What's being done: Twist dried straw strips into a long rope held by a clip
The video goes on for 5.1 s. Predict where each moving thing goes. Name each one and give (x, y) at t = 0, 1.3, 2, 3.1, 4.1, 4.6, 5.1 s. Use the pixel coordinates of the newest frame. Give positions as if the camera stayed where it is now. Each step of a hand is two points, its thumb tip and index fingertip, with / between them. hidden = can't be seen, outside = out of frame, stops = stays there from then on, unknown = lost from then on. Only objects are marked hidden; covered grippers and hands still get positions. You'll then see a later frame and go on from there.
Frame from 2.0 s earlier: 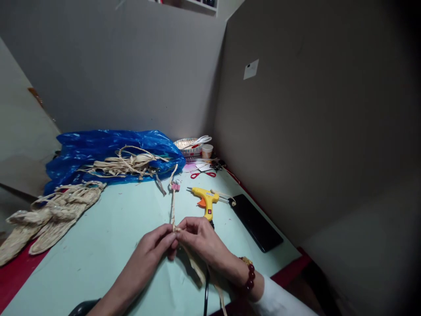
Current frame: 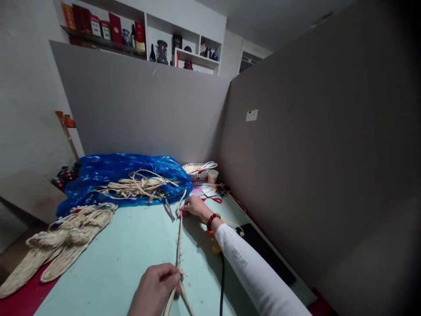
twisted straw rope: (180, 253) (178, 251) (177, 250) (151, 225) (167, 208) (153, 206) (154, 210)
left hand: (181, 273)/(179, 290) (183, 270)/(179, 286) (178, 272)/(178, 287) (152, 234)/(150, 244) (165, 215)/(167, 220) (160, 212)/(160, 218) unknown
right hand: (182, 209)/(184, 212) (201, 257)/(198, 258) (182, 207)/(184, 206) (182, 209)/(182, 213) (183, 210)/(180, 211) (183, 210)/(180, 205) (175, 202)/(179, 206)

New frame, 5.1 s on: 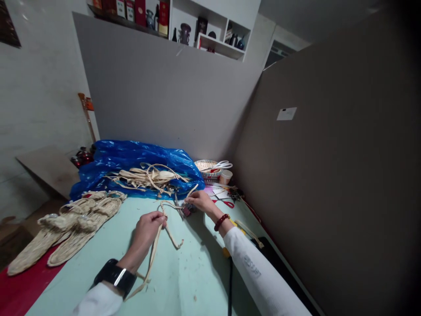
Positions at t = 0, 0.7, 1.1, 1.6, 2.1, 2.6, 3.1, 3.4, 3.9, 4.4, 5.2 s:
twisted straw rope: (162, 205) (172, 207) (170, 207) (179, 206) (181, 202) (180, 204) (183, 202) (182, 200) (182, 201) (184, 202) (179, 200)
right hand: (185, 201)/(188, 205) (187, 173)/(191, 174) (192, 199)/(192, 200) (192, 212)/(188, 213) (185, 203)/(189, 204) (193, 212)/(187, 213) (191, 210)/(189, 213) stops

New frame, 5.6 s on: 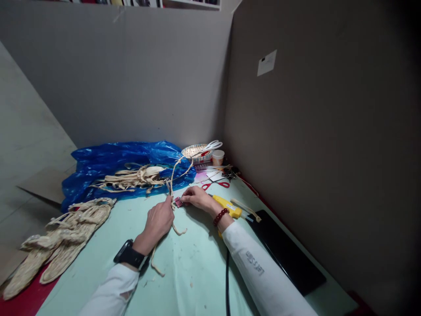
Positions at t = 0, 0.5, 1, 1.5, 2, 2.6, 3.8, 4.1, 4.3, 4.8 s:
twisted straw rope: (172, 191) (173, 190) (174, 190) (175, 187) (176, 187) (172, 192) (166, 202) stops
pink binder clip: (178, 202) (178, 202) (179, 201) (179, 202) (178, 201) (176, 206) (179, 202) (173, 203) (168, 207) (168, 206)
left hand: (169, 205)/(172, 203) (168, 205)/(174, 207) (168, 203)/(173, 205) (173, 207)/(177, 208) (174, 208)/(179, 205) (172, 211)/(176, 212) (165, 220)/(168, 225) (165, 218)/(169, 221) (165, 216)/(170, 217) (164, 215)/(172, 214)
right hand: (182, 200)/(182, 202) (184, 199)/(182, 199) (185, 199)/(183, 199) (183, 199)/(182, 199) (181, 197)/(180, 198) (181, 202)/(180, 205) (180, 202)/(181, 203) (175, 203)/(177, 205) (172, 205)/(176, 209) (170, 202)/(176, 209)

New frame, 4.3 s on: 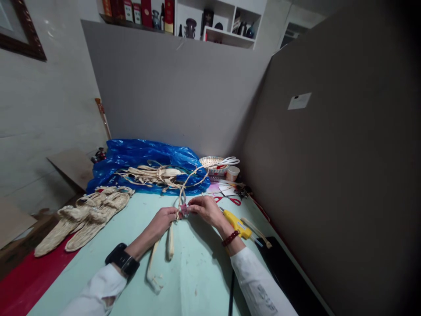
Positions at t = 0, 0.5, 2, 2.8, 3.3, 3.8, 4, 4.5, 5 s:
right hand: (188, 208)/(190, 214) (187, 206)/(190, 213) (188, 217)/(187, 212) (202, 201)/(201, 206) (202, 201)/(198, 202) (198, 208)/(196, 210) (196, 204)/(194, 205) (202, 207)/(199, 209) (198, 199)/(195, 201)

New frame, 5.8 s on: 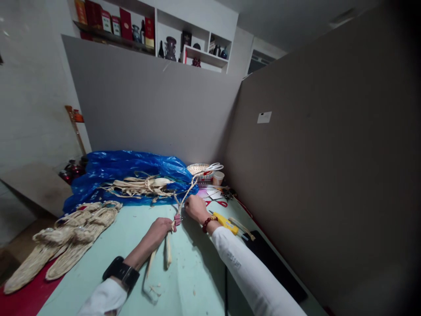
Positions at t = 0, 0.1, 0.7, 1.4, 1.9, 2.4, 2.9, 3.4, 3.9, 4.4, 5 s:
twisted straw rope: (179, 211) (178, 210) (183, 217) (181, 224) (182, 224) (184, 224) (176, 221) (175, 219) stops
pink binder clip: (178, 219) (177, 219) (186, 223) (186, 230) (186, 234) (189, 234) (182, 228) (180, 226) stops
left hand: (173, 227)/(175, 232) (174, 227)/(175, 232) (185, 230)/(188, 234) (188, 240)/(183, 243) (186, 243)/(183, 246) (187, 243)/(182, 243) (176, 240)/(177, 236) (173, 239)/(177, 234) stops
right hand: (191, 205)/(187, 206) (193, 207)/(190, 208) (201, 224)/(198, 227) (189, 246)/(186, 242) (188, 218)/(187, 221) (190, 218)/(187, 215) (191, 225)/(190, 230) (188, 227)/(187, 230) (192, 221)/(193, 222) (199, 218)/(200, 220) (198, 220)/(203, 218)

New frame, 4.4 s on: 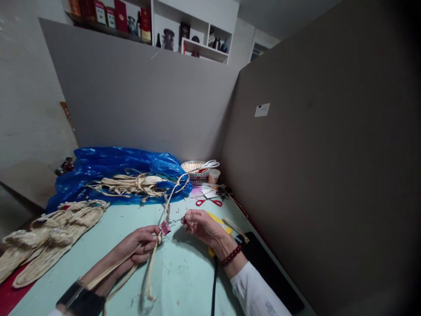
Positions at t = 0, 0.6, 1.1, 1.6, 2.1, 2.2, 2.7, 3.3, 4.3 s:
twisted straw rope: (164, 218) (163, 218) (165, 224) (163, 218) (164, 215) (163, 215) (164, 217) (164, 219) (174, 227)
pink binder clip: (165, 228) (165, 228) (167, 232) (164, 227) (167, 223) (167, 223) (169, 224) (167, 229) (176, 228)
left hand: (160, 241)/(163, 235) (159, 241)/(161, 235) (159, 242)/(159, 239) (158, 239)/(159, 236) (162, 232)/(160, 231) (163, 233)/(160, 232) (165, 235)/(162, 234) (168, 236)/(162, 238) (176, 243)/(173, 246)
right hand: (187, 220)/(188, 221) (186, 222)/(192, 219) (186, 218)/(190, 216) (182, 214)/(182, 214) (180, 208)/(176, 208) (181, 208)/(177, 208) (180, 207)/(178, 207) (192, 218)/(185, 213) (179, 241)/(177, 250)

